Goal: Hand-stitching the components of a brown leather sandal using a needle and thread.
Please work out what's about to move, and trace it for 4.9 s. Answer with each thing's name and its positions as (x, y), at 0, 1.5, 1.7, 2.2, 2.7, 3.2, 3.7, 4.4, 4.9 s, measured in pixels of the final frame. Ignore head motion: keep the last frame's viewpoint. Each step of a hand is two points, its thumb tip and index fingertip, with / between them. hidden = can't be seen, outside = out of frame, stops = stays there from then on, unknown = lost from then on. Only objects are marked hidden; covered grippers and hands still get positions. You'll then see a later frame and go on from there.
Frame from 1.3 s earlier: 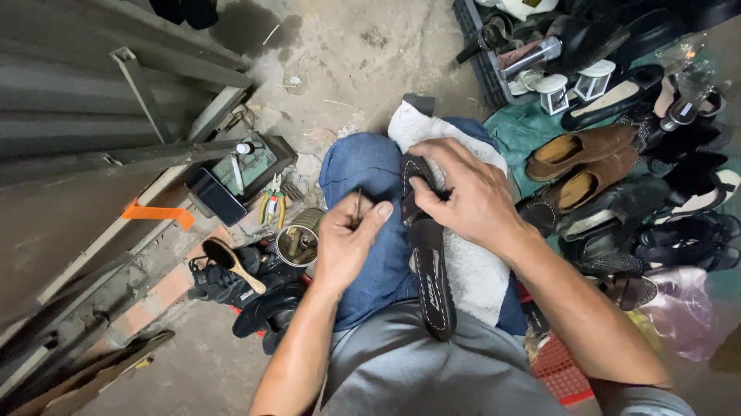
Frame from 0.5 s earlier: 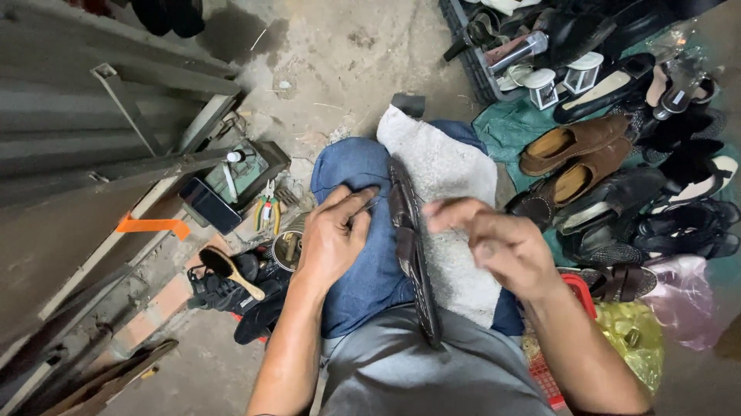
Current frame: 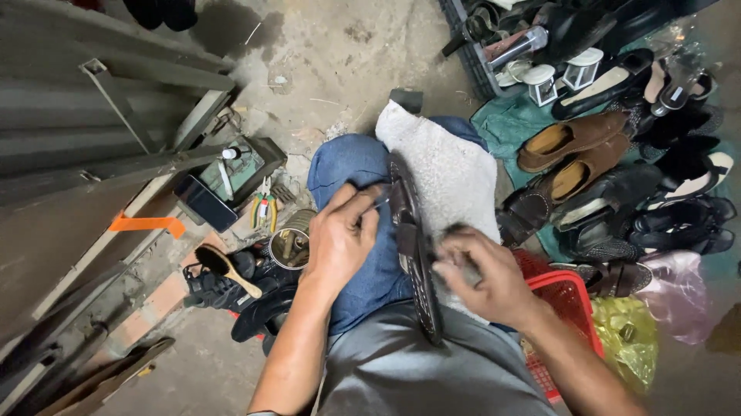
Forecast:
dark brown leather sandal: (413, 246) (509, 271) (498, 270) (414, 261) (416, 265) (416, 265) (416, 265) (454, 269) (497, 266)
stitching awl needle: (370, 206) (430, 209) (405, 212) (167, 276) (325, 232) (373, 221) (343, 226) (385, 269) (414, 235)
dark sewing thread: (426, 235) hidden hidden (298, 234) (465, 194) (471, 217) (457, 218) (476, 226) hidden
left hand: (368, 209)/(385, 197) (436, 200)/(431, 199) (417, 212)/(421, 210) (199, 259)/(196, 253) (337, 233)/(334, 211) (373, 222)/(385, 200) (365, 227)/(361, 198) (398, 275)/(415, 257) (406, 238)/(419, 229)
right hand: (441, 262)/(439, 246) (485, 323)/(538, 265) (477, 329)/(526, 285) (447, 296)/(419, 288) (609, 198)/(625, 226) (603, 199)/(597, 228) (454, 303)/(457, 264) (447, 305)/(452, 250) (463, 305)/(532, 265)

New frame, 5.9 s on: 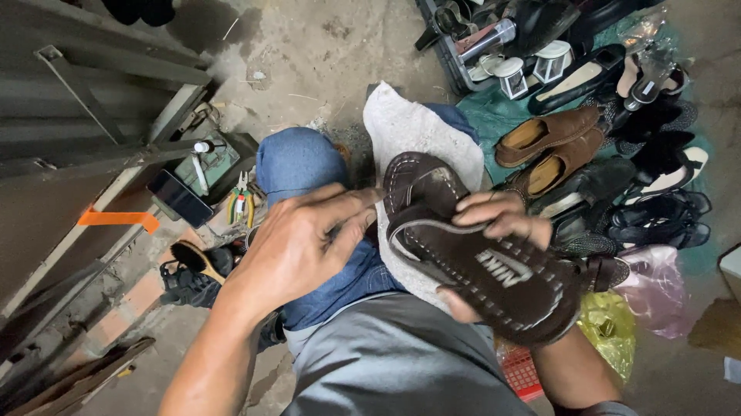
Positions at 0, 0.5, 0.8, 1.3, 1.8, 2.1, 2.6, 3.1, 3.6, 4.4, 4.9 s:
dark brown leather sandal: (472, 245) (448, 258) (465, 253) (467, 252) (478, 237) (446, 248) (383, 254) (398, 240) (397, 239) (374, 255) (379, 249)
stitching awl needle: (353, 217) (372, 206) (378, 202) (395, 192) (402, 195) (388, 197) (329, 196) (342, 180) (348, 179) (349, 194) (347, 196)
dark sewing thread: hidden (483, 239) (507, 230) (512, 231) (519, 198) hidden hidden hidden hidden hidden hidden
left hand: (358, 221)/(374, 207) (360, 215)/(366, 208) (366, 207)/(373, 202) (378, 206)/(384, 196) (389, 211)/(397, 181) (379, 206)/(391, 197) (324, 211)/(331, 193) (340, 191)/(349, 181) (346, 184)/(353, 179) (345, 207)/(345, 193) (350, 207)/(349, 179)
right hand: (438, 288)/(492, 231) (422, 293)/(466, 254) (438, 294)/(481, 243) (443, 294)/(485, 241) (466, 289)/(526, 178) (434, 275)/(461, 205) (383, 272)/(378, 205) (394, 276)/(388, 196) (404, 252)/(389, 201) (398, 287)/(384, 224) (413, 188)/(417, 165)

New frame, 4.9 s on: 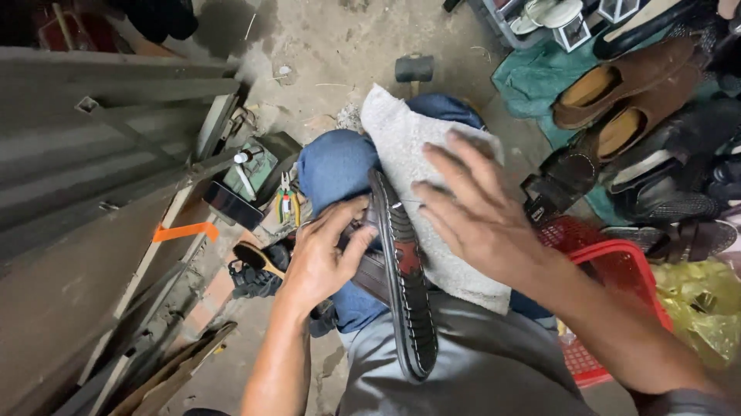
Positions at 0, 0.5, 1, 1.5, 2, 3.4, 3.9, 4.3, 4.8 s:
dark brown leather sandal: (399, 273) (395, 272) (404, 270) (407, 261) (405, 257) (401, 264) (408, 262) (408, 262) (399, 276)
stitching awl needle: (364, 220) (365, 216) (367, 218) (361, 228) (325, 256) (329, 242) (336, 255) (332, 250) (339, 260)
dark sewing thread: hidden (408, 206) hidden hidden hidden (353, 237) (359, 232) (374, 240) (372, 245)
left hand: (368, 231)/(364, 201) (367, 218)/(372, 200) (388, 221)/(383, 203) (387, 225)/(357, 231) (350, 253)/(312, 256) (353, 244)/(363, 248) (361, 250)/(364, 266) (357, 243)/(368, 248) (368, 257)/(380, 243)
right hand: (429, 207)/(428, 186) (432, 221)/(411, 216) (441, 199)/(389, 182) (426, 188)/(374, 196) (444, 198)/(428, 191) (390, 244)/(371, 207) (410, 229)/(402, 198) (463, 242)/(452, 249) (386, 260)/(379, 243)

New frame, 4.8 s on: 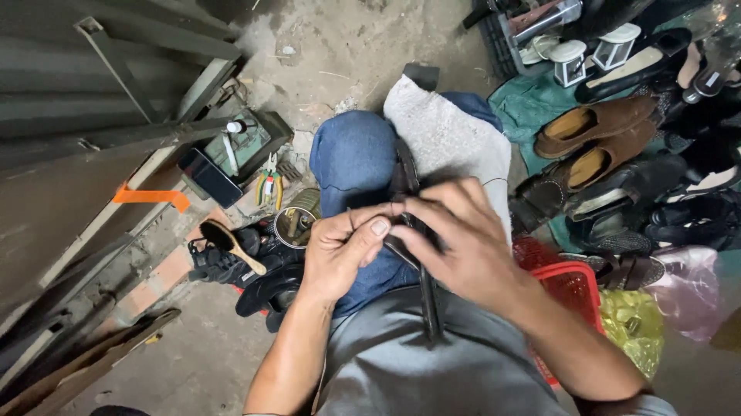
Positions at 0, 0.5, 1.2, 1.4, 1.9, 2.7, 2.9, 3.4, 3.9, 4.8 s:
dark brown leather sandal: (417, 243) (424, 232) (429, 237) (431, 235) (431, 235) (424, 236) (423, 237) (417, 235) stops
stitching awl needle: (351, 223) (371, 192) (383, 173) (403, 175) (395, 182) (380, 210) (370, 219) (329, 255) (237, 320) (141, 256)
dark sewing thread: (388, 211) (487, 186) (492, 188) (492, 188) (492, 188) (415, 199) (407, 205) (388, 227) (343, 256) (334, 207)
left hand: (384, 223)/(395, 211) (391, 184)/(385, 136) (388, 178)/(393, 168) (405, 178)/(410, 161) (397, 189)/(409, 193) (411, 213)/(412, 195) (395, 220)/(398, 215) (367, 251)/(368, 245) (294, 321)/(298, 309) (180, 228)/(188, 216)
right hand: (407, 224)/(402, 206) (455, 218)/(442, 205) (465, 217)/(435, 201) (465, 216)/(442, 201) (469, 217)/(442, 204) (422, 207)/(413, 193) (426, 207)/(416, 190) (437, 205)/(412, 178) (402, 208)/(379, 162) (438, 225)/(438, 174)

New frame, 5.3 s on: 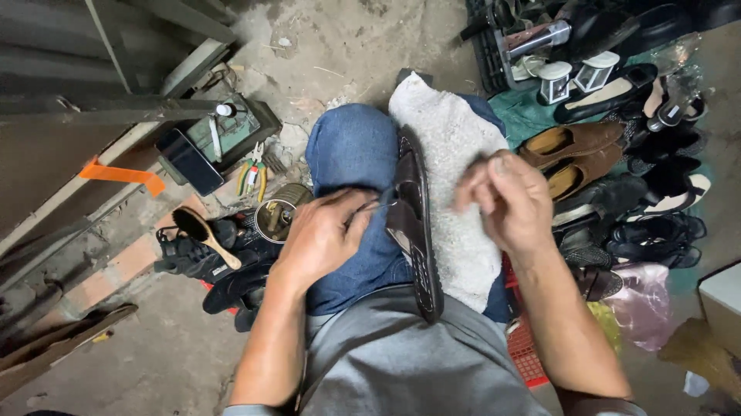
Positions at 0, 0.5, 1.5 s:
dark brown leather sandal: (416, 225) (416, 225) (488, 253)
stitching awl needle: (368, 206) (378, 235) (380, 216)
dark sewing thread: (446, 191) (491, 205) (492, 209)
left hand: (368, 211)/(380, 197) (386, 230)/(401, 221) (373, 250)/(376, 215)
right hand: (498, 166)/(472, 186) (647, 214)/(638, 227) (460, 307)/(516, 250)

